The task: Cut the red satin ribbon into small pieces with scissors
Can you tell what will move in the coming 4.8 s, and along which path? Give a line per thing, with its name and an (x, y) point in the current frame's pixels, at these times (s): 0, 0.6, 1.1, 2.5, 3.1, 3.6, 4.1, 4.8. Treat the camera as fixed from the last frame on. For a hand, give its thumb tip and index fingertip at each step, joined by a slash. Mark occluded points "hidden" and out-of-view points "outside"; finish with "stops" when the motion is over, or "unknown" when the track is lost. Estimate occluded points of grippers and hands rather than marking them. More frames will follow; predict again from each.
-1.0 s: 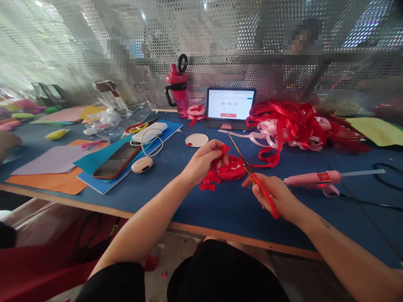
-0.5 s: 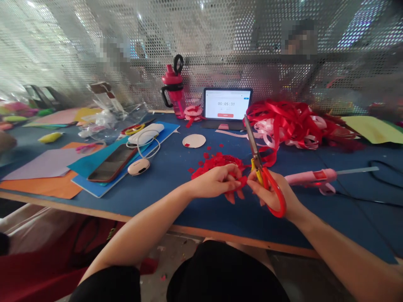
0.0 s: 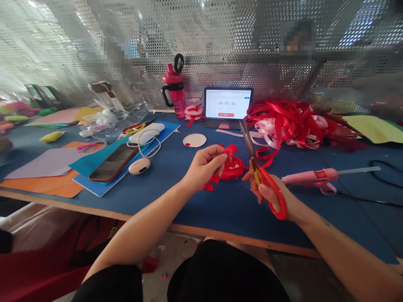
red-handled scissors: (259, 171) (250, 180) (249, 183) (249, 182) (248, 183) (251, 177) (250, 178) (250, 180)
red satin ribbon strip: (230, 153) (219, 147) (224, 150) (222, 151) (222, 154) (219, 150) (221, 150) (218, 144)
left hand: (229, 155)/(227, 161) (217, 146)/(216, 154) (222, 151)/(221, 157) (224, 148)/(222, 155) (223, 154)/(219, 159) (216, 144)/(220, 152) (224, 147)/(214, 157) (215, 145)/(216, 150)
right hand: (254, 186)/(247, 184) (247, 199)/(241, 190) (247, 198)/(241, 191) (245, 193)/(239, 191) (248, 192)/(245, 198) (248, 190)/(243, 190) (249, 190)/(241, 190) (246, 192)/(240, 188)

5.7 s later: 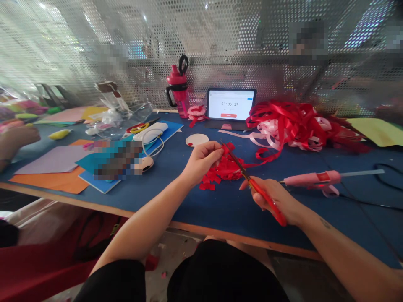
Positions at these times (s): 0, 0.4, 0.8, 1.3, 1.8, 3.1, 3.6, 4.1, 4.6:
red satin ribbon strip: (227, 150) (227, 152) (225, 152) (224, 152) (224, 154) (219, 143) (223, 145) (225, 150) (225, 151)
left hand: (225, 150)/(221, 158) (225, 151)/(221, 158) (225, 151)/(219, 159) (224, 148)/(222, 156) (224, 153)/(222, 159) (221, 142)/(217, 145) (223, 143)/(219, 147) (225, 150)/(220, 152) (226, 151)/(220, 153)
right hand: (250, 193)/(242, 191) (250, 191)/(241, 193) (246, 189)/(250, 199) (246, 194)/(244, 194) (253, 193)/(244, 197) (247, 192)/(242, 189) (244, 194)/(243, 190) (244, 192)/(246, 194) (247, 192)/(248, 198)

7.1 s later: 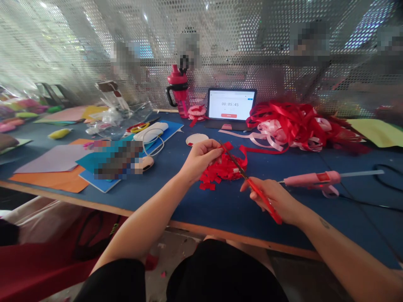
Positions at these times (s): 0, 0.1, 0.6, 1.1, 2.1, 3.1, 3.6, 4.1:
red-handled scissors: (250, 183) (250, 183) (252, 176) (252, 176) (250, 184) (255, 176) (252, 180) (252, 183)
red satin ribbon strip: (225, 150) (226, 150) (222, 149) (217, 143) (224, 151) (219, 144) (221, 143) (226, 149)
left hand: (225, 150)/(221, 153) (225, 150)/(221, 153) (224, 145)/(220, 146) (221, 146)/(222, 141) (224, 152)/(221, 156) (221, 145)/(222, 145) (223, 142)/(219, 148) (228, 149)/(222, 154)

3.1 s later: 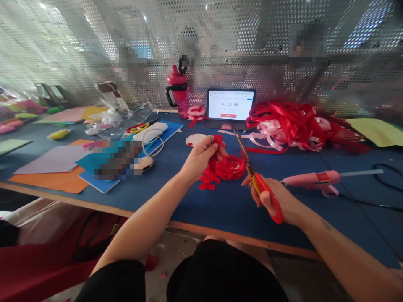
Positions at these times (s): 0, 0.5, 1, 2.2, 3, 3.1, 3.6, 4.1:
red satin ribbon strip: (219, 144) (220, 143) (225, 150) (218, 144) (226, 150) (226, 150) (224, 150) (221, 148)
left hand: (220, 145)/(222, 145) (222, 142)/(218, 148) (227, 149)/(221, 154) (223, 143)/(218, 146) (226, 151)/(222, 155) (226, 151)/(222, 155) (224, 151)/(221, 154) (221, 150)/(223, 148)
right hand: (253, 191)/(245, 188) (248, 193)/(245, 188) (245, 194)/(245, 192) (246, 192)/(245, 189) (248, 194)/(247, 192) (249, 194)/(248, 192) (248, 192)/(249, 198) (250, 182)/(251, 190)

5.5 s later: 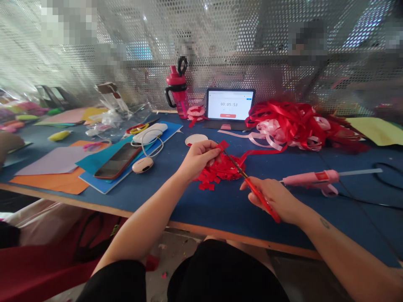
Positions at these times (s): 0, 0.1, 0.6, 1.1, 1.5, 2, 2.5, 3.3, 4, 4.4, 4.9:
left hand: (223, 150)/(220, 154) (223, 150)/(220, 155) (223, 151)/(220, 155) (222, 148)/(221, 144) (223, 145)/(219, 148) (224, 150)/(221, 154) (224, 152)/(221, 156) (223, 146)/(219, 146) (226, 149)/(221, 154) (225, 154)/(221, 159) (224, 157)/(218, 162)

